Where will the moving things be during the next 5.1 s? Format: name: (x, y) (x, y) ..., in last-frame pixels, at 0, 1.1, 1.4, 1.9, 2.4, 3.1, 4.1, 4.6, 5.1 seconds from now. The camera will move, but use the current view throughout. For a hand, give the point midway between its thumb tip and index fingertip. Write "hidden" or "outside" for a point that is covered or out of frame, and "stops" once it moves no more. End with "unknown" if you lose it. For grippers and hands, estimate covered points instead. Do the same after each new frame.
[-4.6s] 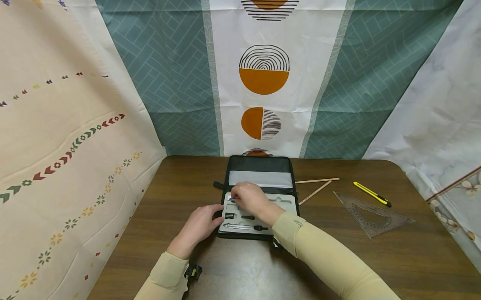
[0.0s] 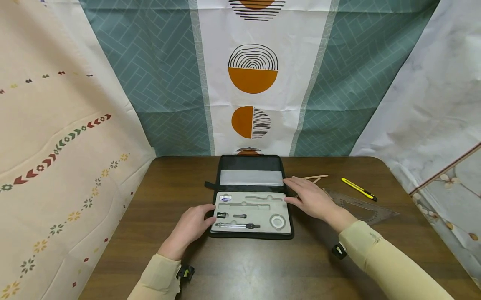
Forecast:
wooden pencil: (314, 182) (314, 182) (306, 190) (307, 192) (306, 193) (307, 193) (304, 191) (297, 192) (289, 194)
right hand: (283, 190) (304, 190) (304, 189) (306, 192) (306, 193) (308, 193) (304, 191) (297, 192) (288, 194)

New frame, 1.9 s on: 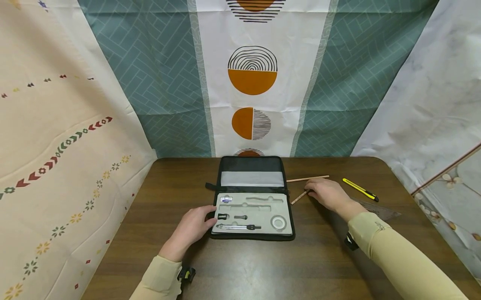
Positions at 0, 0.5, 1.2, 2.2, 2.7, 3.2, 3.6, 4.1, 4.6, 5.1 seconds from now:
wooden pencil: (306, 193) (305, 194) (306, 194) (303, 192) (296, 193) (288, 195) (279, 197) (270, 200) (261, 201) (252, 204)
right hand: (307, 193) (307, 194) (308, 194) (305, 192) (298, 193) (289, 195) (282, 197) (270, 199) (260, 201) (251, 202)

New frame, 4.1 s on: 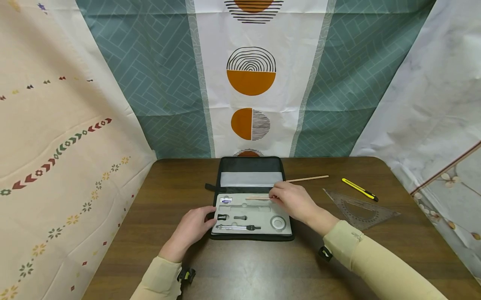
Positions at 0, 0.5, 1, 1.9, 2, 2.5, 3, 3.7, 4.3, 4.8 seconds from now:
wooden pencil: (268, 199) (259, 200) (250, 203) (245, 205) stops
right hand: (269, 200) (259, 202) (250, 203) (244, 205) (243, 206) stops

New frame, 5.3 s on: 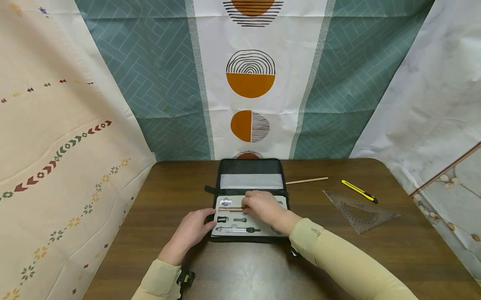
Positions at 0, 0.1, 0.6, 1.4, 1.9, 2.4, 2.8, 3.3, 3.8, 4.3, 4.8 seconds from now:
right hand: (241, 211) (242, 209) (253, 198) (274, 190) (286, 188) (295, 186) (301, 182) (303, 180) (302, 180) (302, 182) (305, 183)

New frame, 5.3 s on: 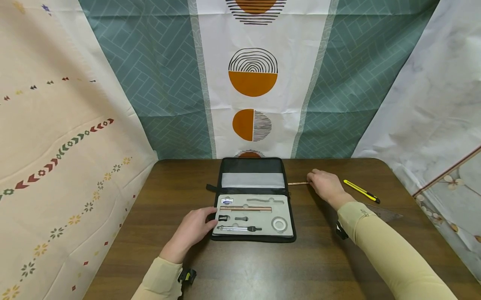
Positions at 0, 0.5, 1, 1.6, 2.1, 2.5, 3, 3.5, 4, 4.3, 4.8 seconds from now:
wooden pencil: (309, 182) (309, 183) (310, 183) (310, 181) (310, 180) (308, 183) (303, 186) (291, 191) (281, 195) (275, 197) (267, 201)
right hand: (309, 184) (310, 184) (311, 184) (311, 183) (309, 184) (307, 186) (301, 189) (290, 193) (279, 197) (274, 198) (266, 201)

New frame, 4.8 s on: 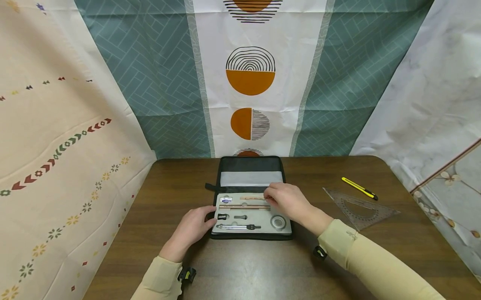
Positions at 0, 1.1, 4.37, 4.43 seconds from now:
wooden pencil: (264, 198) (248, 205) (243, 206) (243, 206)
right hand: (265, 200) (246, 206) (241, 209) (242, 209)

